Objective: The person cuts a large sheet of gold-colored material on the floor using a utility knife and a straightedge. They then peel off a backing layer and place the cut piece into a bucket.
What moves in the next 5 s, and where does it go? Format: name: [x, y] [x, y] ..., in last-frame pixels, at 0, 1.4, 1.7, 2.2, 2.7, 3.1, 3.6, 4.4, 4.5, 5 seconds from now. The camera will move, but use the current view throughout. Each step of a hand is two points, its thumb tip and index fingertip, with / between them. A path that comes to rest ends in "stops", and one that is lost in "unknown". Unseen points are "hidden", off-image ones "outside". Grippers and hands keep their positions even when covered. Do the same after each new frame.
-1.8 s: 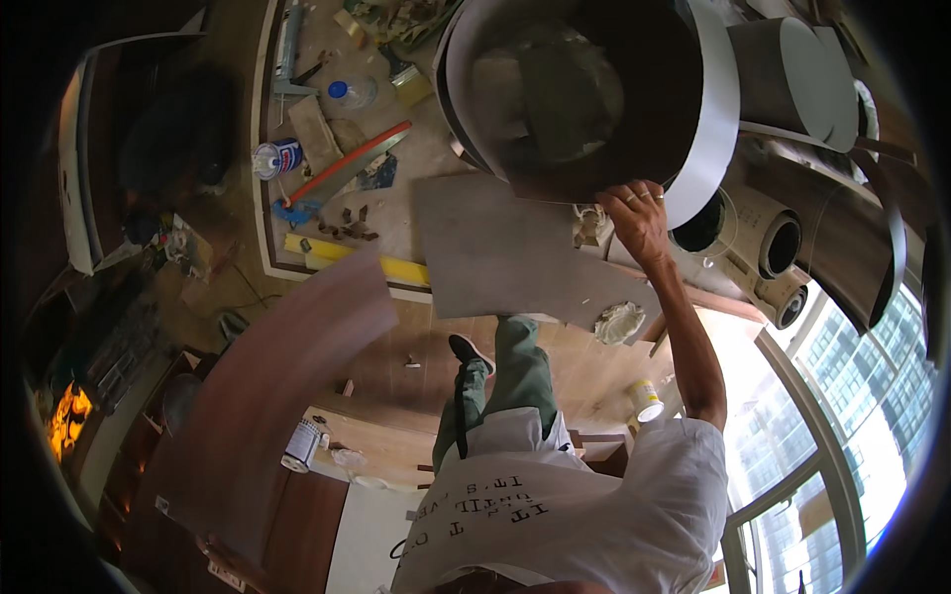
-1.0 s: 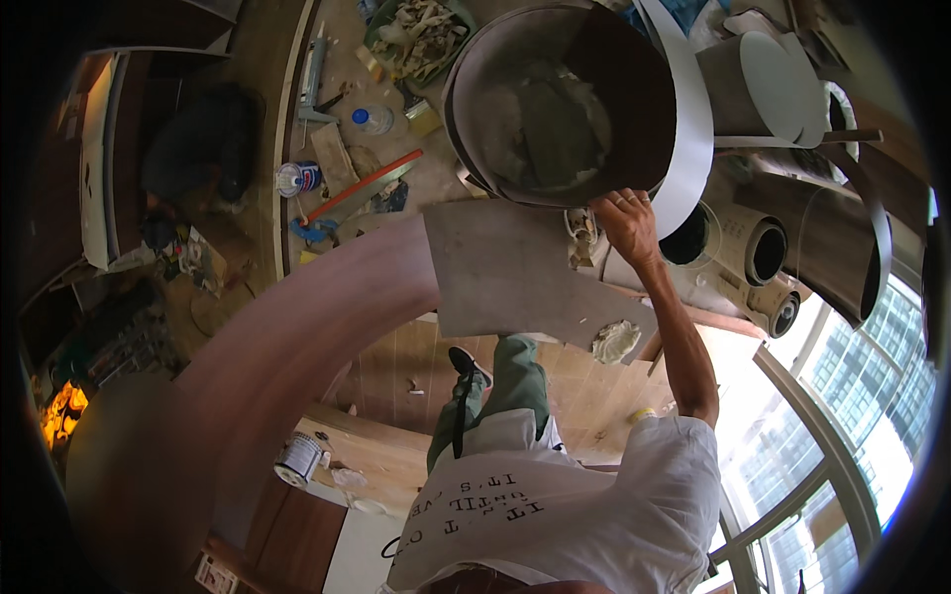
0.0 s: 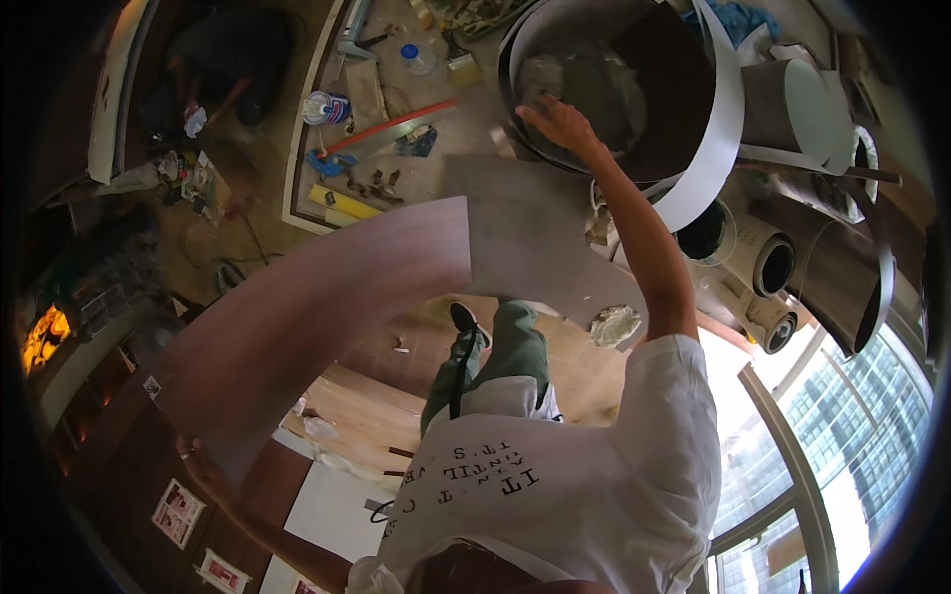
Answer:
long brown wood-grain laminate sheet: [297, 307] [305, 301] [299, 310] [295, 325] [308, 310] [307, 291] [311, 280] [301, 303] [298, 317] [295, 361]
large loose coil of dark laminate: [606, 86] [632, 79] [628, 82] [613, 85] [616, 86] [611, 79] [605, 76] [596, 108] [592, 110] [567, 120]
left hand: [191, 442]/[184, 430] [197, 435]/[190, 420] [203, 440]/[197, 425] [208, 451]/[199, 435] [211, 444]/[203, 429] [205, 438]/[194, 425] [199, 414]/[189, 403] [213, 434]/[205, 420] [218, 442]/[210, 429] [244, 479]/[235, 466]
right hand: [531, 117]/[543, 109] [653, 89]/[652, 80] [644, 111]/[643, 101] [600, 127]/[601, 120] [584, 160]/[584, 145] [581, 122]/[584, 109] [575, 162]/[581, 139] [579, 134]/[586, 116] [576, 134]/[584, 113] [566, 162]/[573, 136]

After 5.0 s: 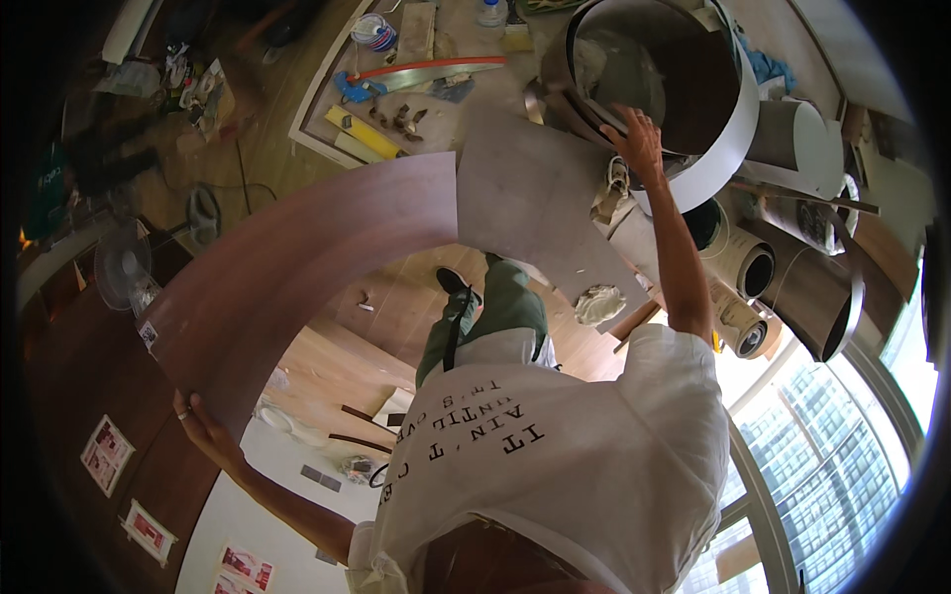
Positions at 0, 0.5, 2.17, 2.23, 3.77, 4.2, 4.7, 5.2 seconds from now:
long brown wood-grain laminate sheet: [285, 260] [294, 241] [351, 154] [350, 159] [707, 146] [743, 141] [720, 48] [722, 21]
left hand: [191, 397]/[182, 380] [184, 397]/[176, 378] [119, 278]/[120, 237] [118, 274]/[120, 232] unknown
right hand: [608, 127]/[619, 108] [691, 160]/[720, 160] [559, 245]/[582, 238] [546, 250]/[568, 241] [618, 255]/[616, 237] [776, 206]/[767, 205] [757, 86]/[752, 85] [754, 81]/[742, 72]

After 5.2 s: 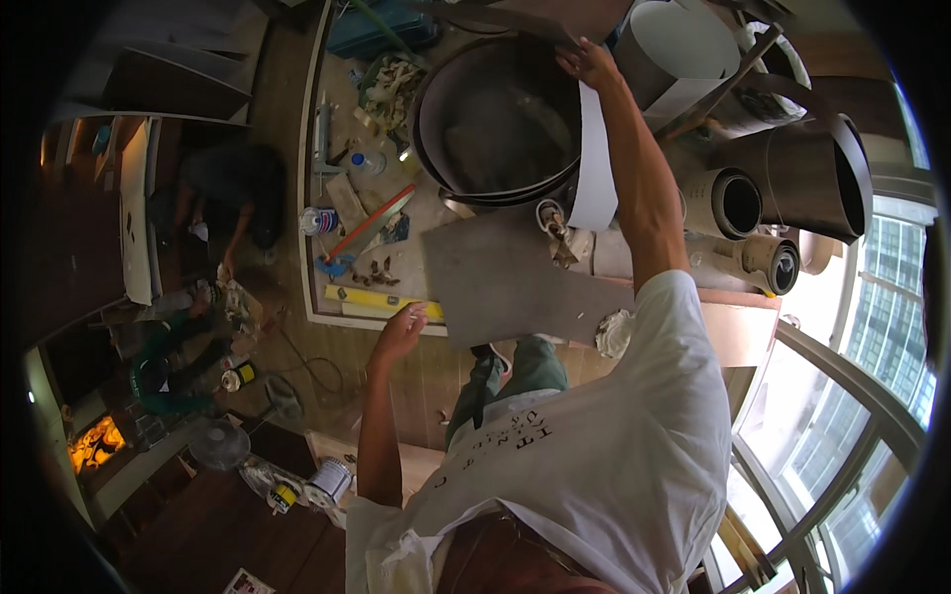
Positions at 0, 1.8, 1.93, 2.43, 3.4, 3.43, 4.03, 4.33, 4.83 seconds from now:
gold metallic sheet: [739, 333] [739, 333] [739, 333] [739, 333] [739, 333] [739, 333] [720, 330] stops
left hand: [423, 320]/[423, 307] [705, 399]/[703, 391] [699, 412]/[697, 404] [693, 412]/[691, 404] [772, 367]/[769, 361] [777, 366]/[774, 360] [661, 352]/[648, 345] [667, 340]/[649, 335] [674, 341]/[656, 339]
right hand: [581, 38]/[571, 39] [712, 368]/[707, 368] [721, 343]/[711, 350] [731, 344]/[717, 346] [745, 404]/[746, 398] [748, 396]/[751, 389] [760, 318]/[760, 312] [766, 316]/[764, 314] [773, 323]/[769, 323]

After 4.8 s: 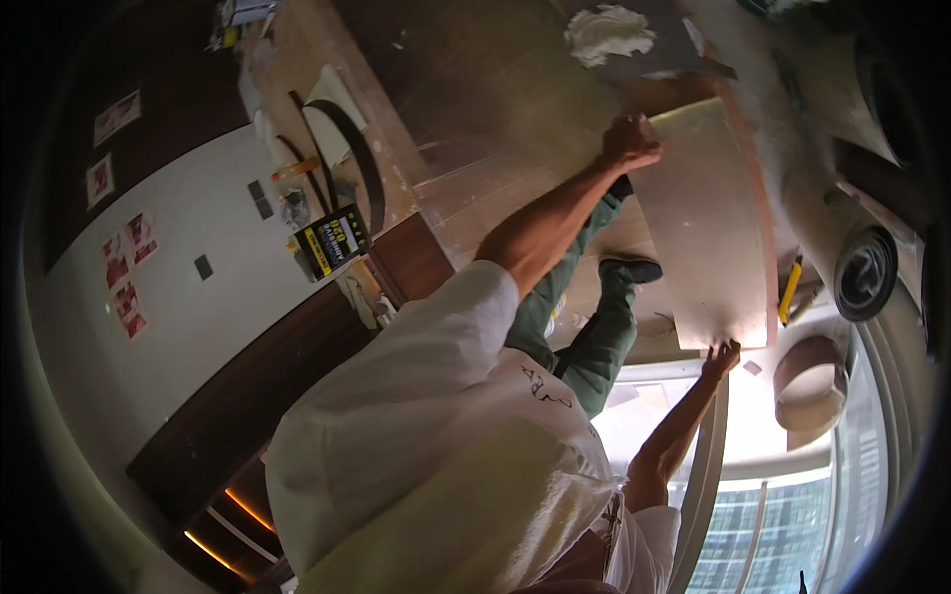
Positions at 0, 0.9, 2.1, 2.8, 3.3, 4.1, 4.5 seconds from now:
gold metallic sheet: [710, 223] [706, 227] [702, 221] [692, 223] [707, 244] stops
left hand: [652, 146]/[637, 120] [655, 138]/[631, 104] [668, 135]/[638, 105] [639, 132]/[619, 115] [646, 181]/[645, 151] [349, 262]/[354, 230] [313, 189]/[316, 187]
right hand: [736, 342]/[730, 339] [728, 343]/[743, 337] [749, 334]/[737, 329] [741, 348]/[733, 342] [723, 366]/[730, 369] [626, 294]/[650, 288] [585, 288]/[609, 280]

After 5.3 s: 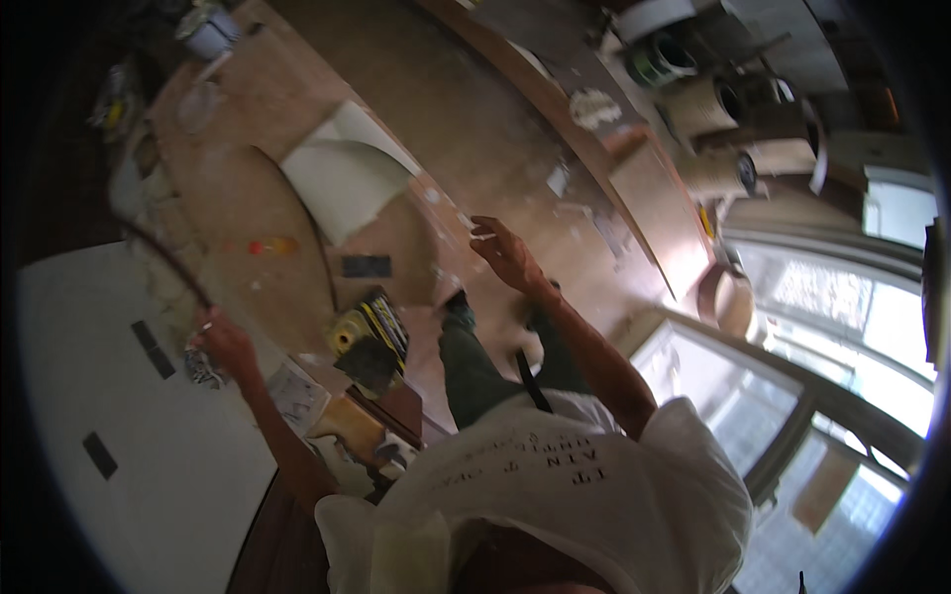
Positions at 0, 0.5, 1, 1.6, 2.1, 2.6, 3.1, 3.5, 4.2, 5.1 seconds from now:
thin curved brown edging strip: [157, 247] [640, 246] [613, 291] [603, 251] [608, 254] [610, 253] [608, 249] [607, 246] [599, 229] [585, 215]
left hand: [218, 311]/[207, 307] [595, 269]/[602, 249] [607, 267]/[608, 262] [574, 231]/[579, 229] [570, 239]/[575, 236] [573, 234]/[578, 231] [582, 225]/[586, 224] [586, 222]/[590, 221] [588, 203]/[586, 200] [584, 190]/[585, 186]
right hand: [475, 245]/[477, 221] [736, 266]/[725, 248] [668, 335]/[658, 331] [664, 295]/[656, 293] [669, 296]/[660, 292] [669, 295]/[660, 294] [661, 286]/[653, 289] [657, 282]/[649, 284] [645, 263]/[637, 263] [622, 227]/[613, 226]

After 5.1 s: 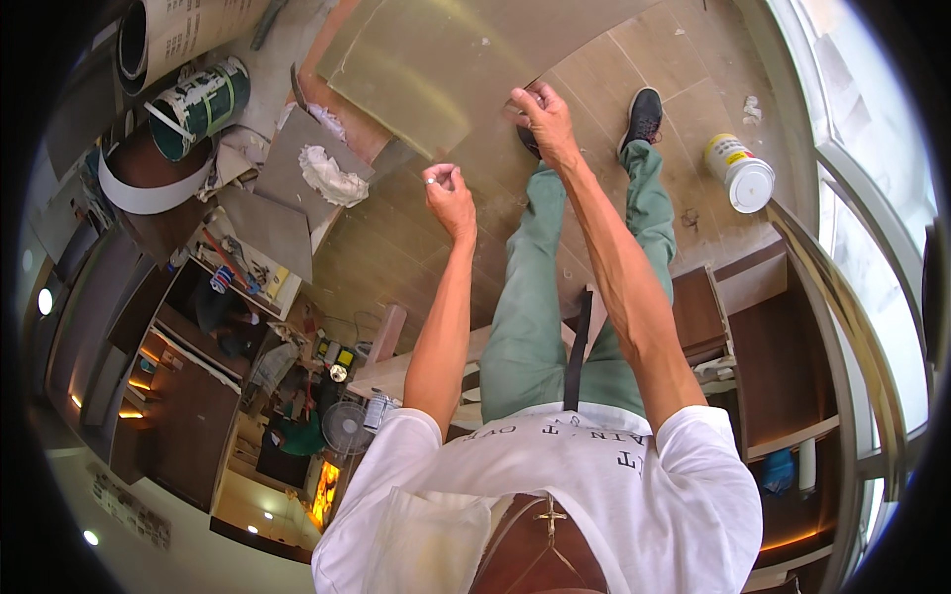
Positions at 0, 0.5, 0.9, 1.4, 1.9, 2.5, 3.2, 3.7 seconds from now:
gold metallic sheet: [453, 52] [453, 52] [453, 52] [453, 52] outside outside outside outside
thin curved brown edging strip: [502, 110] [480, 127] [506, 100] [566, 126] [579, 130] [582, 95] [649, 89] [653, 112]
left hand: [456, 169]/[449, 168] [447, 165]/[426, 166] [475, 186]/[466, 177] [555, 228]/[556, 216] [611, 232]/[606, 222] [567, 61]/outside [575, 29]/outside outside
right hand: [514, 93]/[516, 86] [494, 107]/[497, 104] [589, 46]/[602, 47] outside [597, 13]/[587, 15] [595, 39]/[596, 32] [669, 61]/[658, 44] [671, 14]/[668, 20]

